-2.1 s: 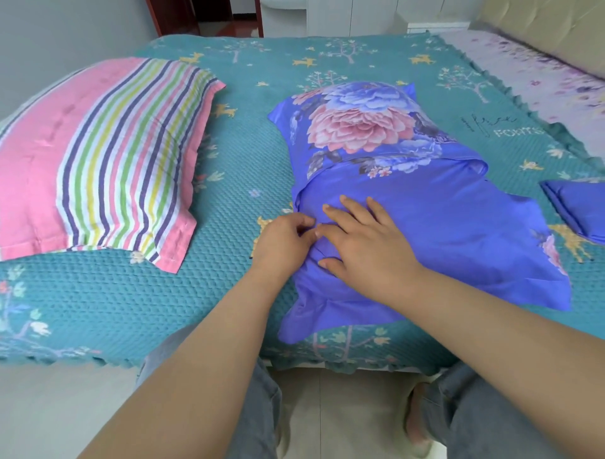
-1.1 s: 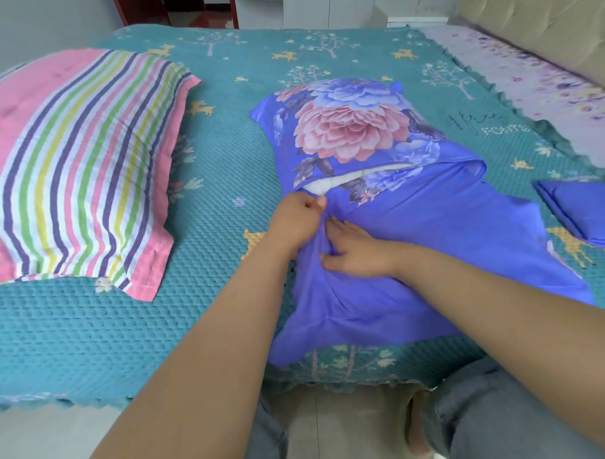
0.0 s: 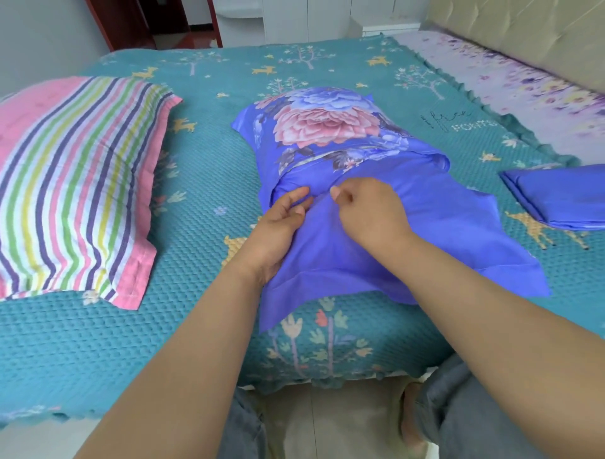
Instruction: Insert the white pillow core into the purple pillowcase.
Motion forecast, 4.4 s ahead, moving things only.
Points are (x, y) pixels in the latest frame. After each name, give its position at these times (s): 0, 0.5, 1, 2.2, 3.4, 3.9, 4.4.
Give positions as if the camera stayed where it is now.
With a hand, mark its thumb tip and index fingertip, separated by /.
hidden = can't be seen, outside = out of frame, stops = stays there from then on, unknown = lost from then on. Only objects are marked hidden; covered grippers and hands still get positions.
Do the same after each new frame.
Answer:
pillow in purple floral pillowcase: (364, 185) (366, 187) (367, 184) (342, 195) (349, 191) stops
left hand: (304, 214)/(312, 194) (336, 246)/(332, 237) (333, 248)/(328, 250) (324, 187)/(312, 176) (356, 191)/(346, 176) (335, 178)/(336, 177) (338, 194)/(328, 189)
right hand: (334, 184)/(339, 204) (350, 200)/(357, 220) (338, 231)/(341, 202) (348, 158)/(361, 152) (357, 172)/(367, 149) (379, 165)/(378, 162) (357, 165)/(362, 168)

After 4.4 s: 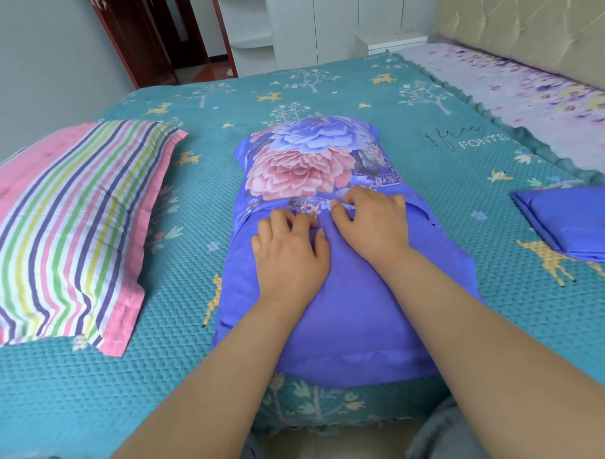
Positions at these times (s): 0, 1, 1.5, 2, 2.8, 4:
left hand: (317, 235)/(309, 228) (290, 207)/(290, 197) (289, 210)/(279, 204) (260, 213)/(247, 202) (237, 203)/(239, 202) (219, 238)/(225, 232)
right hand: (340, 201)/(347, 202) (348, 205)/(339, 176) (385, 185)/(383, 170) (414, 195)/(414, 183) (409, 206)/(414, 204) (446, 216)/(445, 212)

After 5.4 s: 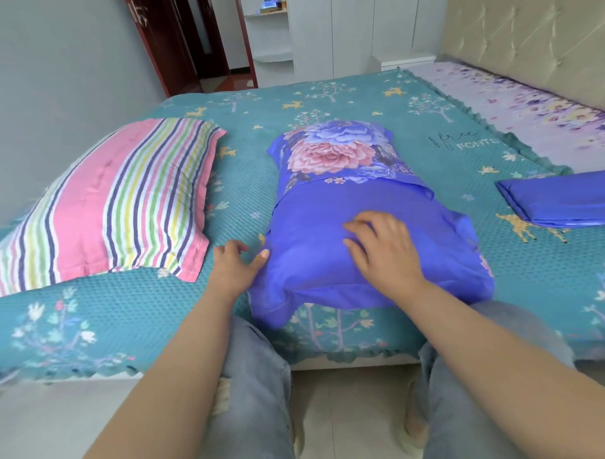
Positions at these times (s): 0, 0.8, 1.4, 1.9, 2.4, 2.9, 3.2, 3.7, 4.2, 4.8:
pillow in purple floral pillowcase: (359, 208) (333, 215) (335, 208) (335, 211) (332, 210) (337, 211) (344, 205) (351, 205) (349, 214) (354, 198)
left hand: (266, 251)/(251, 252) (278, 256)/(275, 264) (283, 246)/(281, 238) (283, 241)/(286, 241) (286, 247)/(291, 247) (304, 240)/(306, 239) (310, 229)/(286, 222) (267, 221)/(263, 218) (311, 252)/(301, 224) (308, 205)/(310, 221)
right hand: (349, 239)/(351, 227) (274, 290)/(284, 263) (308, 250)/(319, 247) (298, 267)/(312, 275) (303, 250)/(306, 247) (310, 247)/(317, 249) (335, 207)/(344, 214) (351, 212)/(351, 230) (354, 228)/(367, 204) (400, 217)/(432, 212)

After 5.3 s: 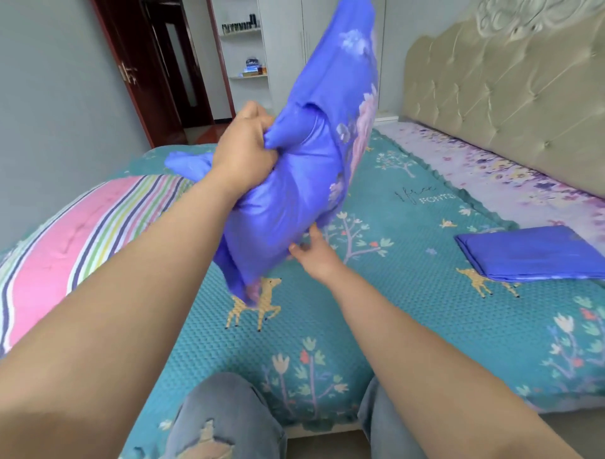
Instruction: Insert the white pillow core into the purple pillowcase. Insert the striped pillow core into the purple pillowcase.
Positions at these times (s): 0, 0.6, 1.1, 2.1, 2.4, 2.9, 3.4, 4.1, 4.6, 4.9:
pillow in purple floral pillowcase: (302, 161) (309, 234) (304, 239) (325, 150) (325, 170) stops
pink striped pillow: (80, 241) (80, 241) (80, 241) (80, 241) (80, 241) (90, 256) (147, 263) (236, 258) stops
empty purple pillowcase: (532, 253) (532, 253) (532, 253) (532, 253) (532, 253) (532, 253) (532, 253) (532, 253) (511, 259) (397, 280)
left hand: (269, 147)/(274, 149) (301, 241)/(294, 221) (247, 265)/(195, 293) (239, 192)/(219, 180) (239, 215)/(223, 201) (162, 258)/(152, 231) (228, 230)/(228, 228) (344, 244)/(349, 247) (339, 268)/(349, 267) (351, 255)/(343, 275)
right hand: (285, 243)/(301, 218) (306, 235)/(307, 207) (350, 215)/(336, 230) (333, 174)/(352, 167) (311, 197)/(327, 190) (279, 235)/(287, 224) (337, 260)/(334, 254) (463, 272)/(460, 260) (463, 254)/(464, 246) (360, 253)/(369, 255)

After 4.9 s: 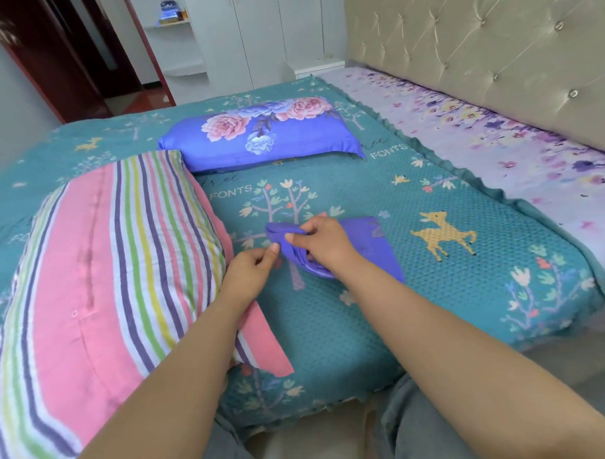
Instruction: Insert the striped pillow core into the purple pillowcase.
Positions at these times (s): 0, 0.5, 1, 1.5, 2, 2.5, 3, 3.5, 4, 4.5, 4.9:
empty purple pillowcase: (350, 248) (303, 248) (320, 261) (314, 259) (305, 266) (288, 270) (293, 274) (294, 273) (294, 276) (301, 278) (296, 261)
left hand: (279, 243)/(277, 266) (252, 239)/(263, 238) (310, 260)/(293, 237) (236, 182)/(235, 177) (344, 195)/(326, 206) (326, 179)/(311, 212) (326, 204)/(331, 216) (307, 208)/(319, 214) (245, 148)/(234, 171) (231, 186)/(224, 194) (338, 222)/(316, 153)
right hand: (291, 238)/(300, 239) (283, 265)/(292, 260) (317, 197)/(323, 206) (319, 223)/(323, 231) (344, 189)/(332, 206) (324, 209)/(312, 204) (332, 209)/(343, 215) (347, 200)/(353, 211) (357, 241)/(366, 224) (370, 254)/(384, 260) (369, 191)/(353, 179)

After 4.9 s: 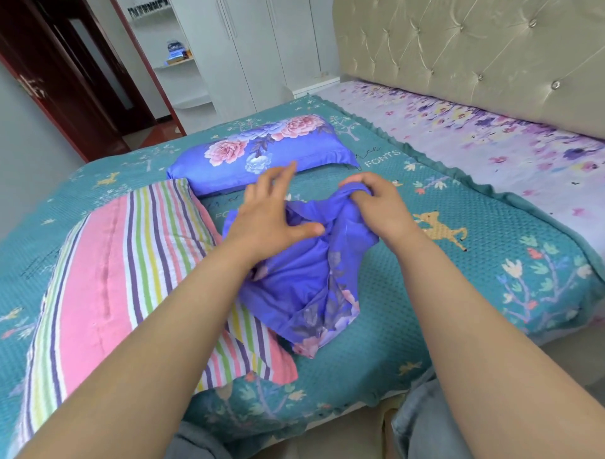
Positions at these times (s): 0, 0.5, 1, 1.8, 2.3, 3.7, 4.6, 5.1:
empty purple pillowcase: (307, 270) (301, 210) (267, 179) (317, 253) (333, 251) (334, 269) (341, 260) (334, 273)
left hand: (324, 226)/(301, 165) (279, 141)/(292, 149) (243, 129)/(279, 145) (237, 217)/(228, 190) (277, 268)/(276, 265) (283, 219)/(262, 210) (267, 257)/(261, 256) (277, 227)/(265, 205)
right hand: (353, 196)/(337, 186) (306, 218)/(352, 206) (327, 211)/(303, 246) (344, 225)/(362, 201) (321, 250)/(323, 253) (355, 264)/(352, 266) (357, 225)/(349, 214) (281, 328)/(275, 301)

